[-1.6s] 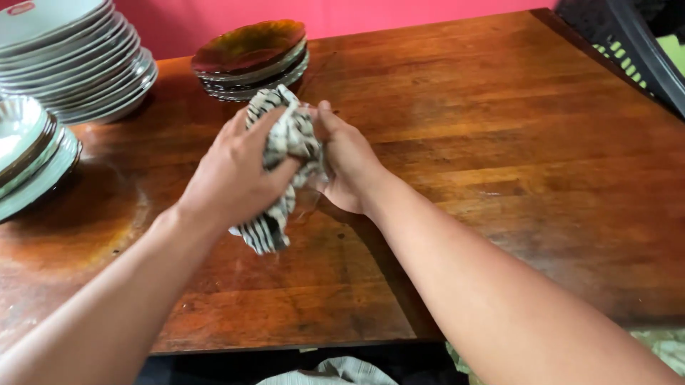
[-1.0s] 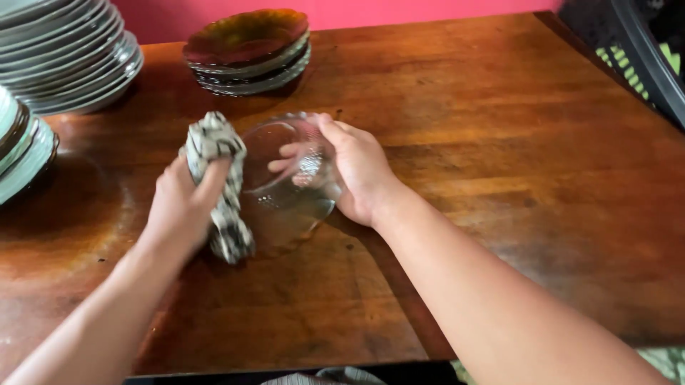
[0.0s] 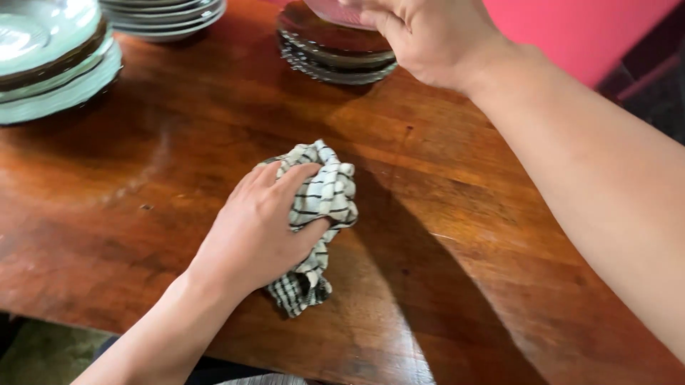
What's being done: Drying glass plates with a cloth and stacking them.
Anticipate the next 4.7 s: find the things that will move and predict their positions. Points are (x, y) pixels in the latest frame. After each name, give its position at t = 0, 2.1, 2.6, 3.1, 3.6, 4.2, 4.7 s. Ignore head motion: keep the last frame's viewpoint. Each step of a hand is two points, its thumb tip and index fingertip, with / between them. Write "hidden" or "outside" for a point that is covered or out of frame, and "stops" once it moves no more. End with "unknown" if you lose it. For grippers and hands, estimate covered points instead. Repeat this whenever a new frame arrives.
black and white checked cloth: (312, 219) (294, 225) (298, 222) (305, 200) (406, 138) (328, 119) (240, 156)
clear glass plate with starburst base: (342, 11) (358, 33) stops
clear fluted glass plate with lattice base: (37, 27) (37, 27) (113, 28) (241, 31) (410, 169) (343, 178) (323, 163)
left hand: (320, 222)/(310, 163) (67, 46)/(35, 28) unknown
right hand: (356, 21)/(337, 8) (277, 252)/(280, 160) (283, 253)/(285, 163) (316, 206)/(302, 166) (390, 131)/(399, 117) (330, 71)/(344, 59) (251, 171)/(269, 169)

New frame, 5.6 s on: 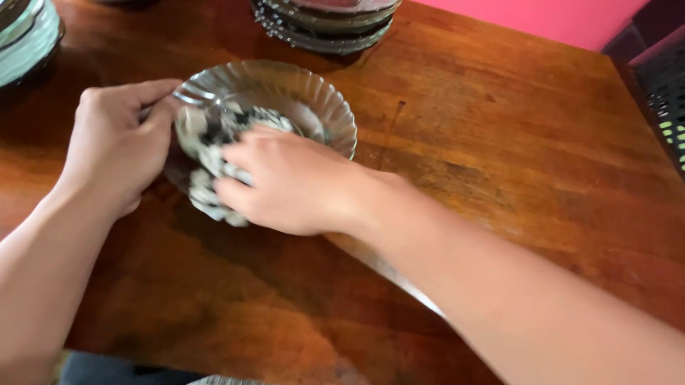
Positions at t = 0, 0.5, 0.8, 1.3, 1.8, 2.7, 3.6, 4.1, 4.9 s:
black and white checked cloth: (223, 155) (217, 93) (245, 149) (218, 91) (287, 118) (288, 117) (304, 124) (223, 143) (211, 130)
clear fluted glass plate with lattice base: (260, 134) (268, 126) (260, 139) (275, 129) (260, 136) (256, 132) (269, 142) (277, 143) (278, 141)
left hand: (164, 108)/(197, 94) (166, 106)/(186, 123) (173, 107)/(203, 99) (169, 109)/(177, 125) (175, 108)/(215, 105) (173, 109)/(211, 101) (187, 114)/(204, 100) (186, 118)/(202, 113) (170, 124)/(172, 147)
right hand: (224, 174)/(242, 169) (225, 145)/(218, 86) (248, 172)/(270, 191) (230, 151)/(218, 89) (280, 155)/(282, 137) (279, 164)/(268, 123) (291, 170)/(295, 140) (221, 183)/(224, 162) (210, 168)/(209, 113)

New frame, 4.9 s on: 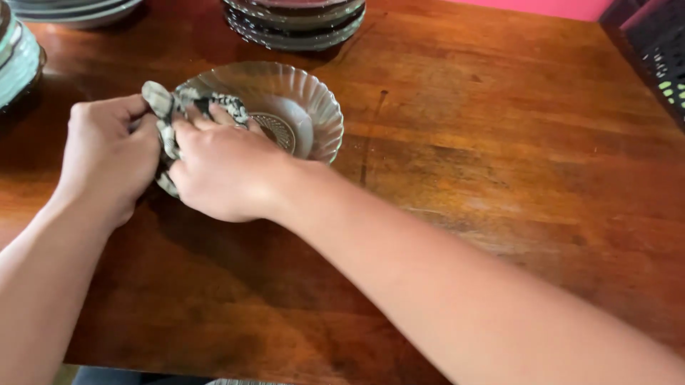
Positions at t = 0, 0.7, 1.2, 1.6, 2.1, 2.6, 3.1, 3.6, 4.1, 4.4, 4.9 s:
black and white checked cloth: (184, 123) (182, 105) (246, 93) (192, 162) (178, 103) (252, 93) (207, 170) (177, 113) (230, 101) (190, 183) (176, 117)
clear fluted glass plate with lattice base: (253, 130) (252, 136) (236, 147) (244, 148) (248, 146) (241, 148) (247, 150) (253, 151) (245, 163) (250, 156) (247, 153)
left hand: (147, 123)/(150, 143) (144, 120)/(149, 131) (147, 123)/(183, 113) (155, 122)/(172, 119) (147, 127)/(179, 126) (146, 123)/(176, 113) (157, 125)/(183, 120) (164, 124)/(180, 136) (170, 127)/(185, 119) (164, 126)/(176, 131) (161, 128)/(175, 118)
right hand: (185, 158)/(183, 109) (199, 153)/(188, 100) (252, 153)/(244, 104) (183, 181)/(203, 180) (212, 138)/(208, 137) (271, 132)/(263, 124) (220, 185)/(225, 182) (195, 143)/(201, 132) (255, 126)/(250, 105) (207, 164)/(217, 153) (207, 136)/(196, 100)

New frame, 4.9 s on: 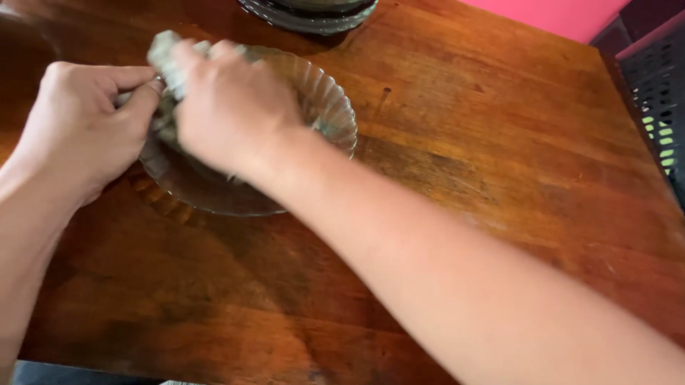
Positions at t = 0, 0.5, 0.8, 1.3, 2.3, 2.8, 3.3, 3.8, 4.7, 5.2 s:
black and white checked cloth: (174, 80) (283, 121) (165, 112) (271, 103) (315, 39) (378, 117) (292, 22) (150, 31) (141, 133) (250, 84)
clear fluted glass plate with lattice base: (248, 130) (250, 134) (249, 134) (238, 136) (252, 10) (237, 115) (236, 134) (218, 148) (249, 129) (215, 136)
left hand: (155, 89)/(170, 81) (164, 88)/(178, 82) (142, 93)/(166, 121) (155, 86)/(165, 79) (81, 2)/(122, 14) (139, 16)/(181, 50) (156, 35)/(185, 66) (117, 80)/(127, 77) (146, 97)/(151, 61) (129, 58)/(153, 77)
right hand: (208, 106)/(199, 64) (294, 122)/(301, 123) (185, 120)/(191, 94) (293, 109)/(291, 98) (238, 91)/(229, 35) (356, 61)/(338, 93) (268, 14)/(275, 71) (152, 55)/(129, 39) (145, 156)/(121, 136) (255, 74)/(260, 49)

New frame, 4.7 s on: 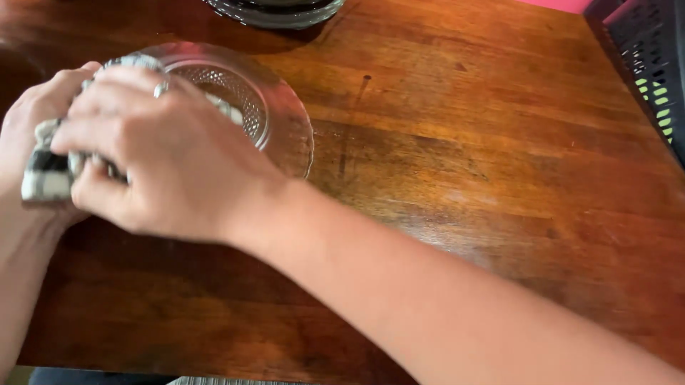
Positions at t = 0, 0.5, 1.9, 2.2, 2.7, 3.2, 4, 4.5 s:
black and white checked cloth: (80, 139) (190, 79) (191, 140) (198, 77) (77, 108) (168, 139) (144, 86) (128, 139)
clear fluted glass plate with lattice base: (214, 126) (176, 137) (167, 118) (177, 127) (187, 153) (178, 124) (187, 133) (214, 117)
left hand: (101, 105)/(102, 69) (74, 67)/(101, 84) (61, 57)/(83, 87) (54, 64)/(97, 81) (70, 64)/(83, 103) (60, 74)/(98, 92) (71, 62)/(115, 78) (104, 92)/(110, 72)
right hand: (87, 162)/(60, 145) (186, 67)/(200, 42) (169, 208)/(152, 106) (181, 50)/(225, 29) (71, 73)/(101, 97) (165, 161)/(173, 108) (141, 56)/(153, 25) (116, 164)/(97, 85)

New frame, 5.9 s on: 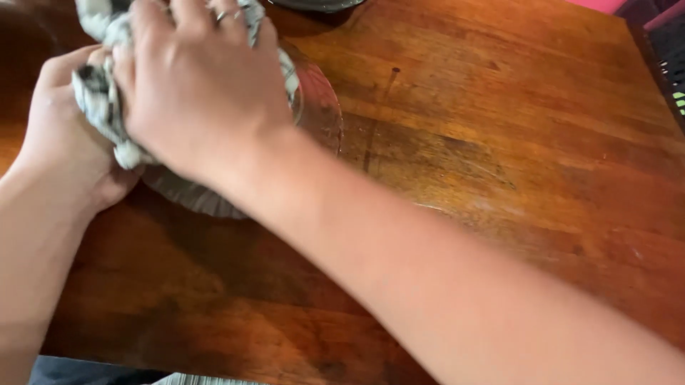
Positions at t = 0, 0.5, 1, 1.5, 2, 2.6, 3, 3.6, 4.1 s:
black and white checked cloth: (134, 80) (222, 154) (161, 78) (168, 97) (179, 132) (161, 141) (239, 108) (192, 94) (188, 161)
clear fluted glass plate with lattice base: (241, 126) (203, 107) (221, 132) (225, 133) (247, 111) (250, 111) (223, 124) (228, 135) (227, 117)
left hand: (122, 77)/(130, 66) (100, 39)/(137, 52) (102, 54)/(122, 64) (122, 48)/(120, 96) (135, 74)/(144, 80) (137, 71)/(141, 68) (124, 52)/(158, 77) (128, 39)/(144, 89) (111, 59)/(129, 75)
right hand: (140, 49)/(160, 55) (192, 198)/(209, 85) (182, 30)/(211, 68) (170, 62)/(195, 58) (151, 170)/(163, 74) (146, 184)/(134, 73) (233, 70)/(291, 23) (183, 56)/(201, 11) (163, 205)/(199, 91)

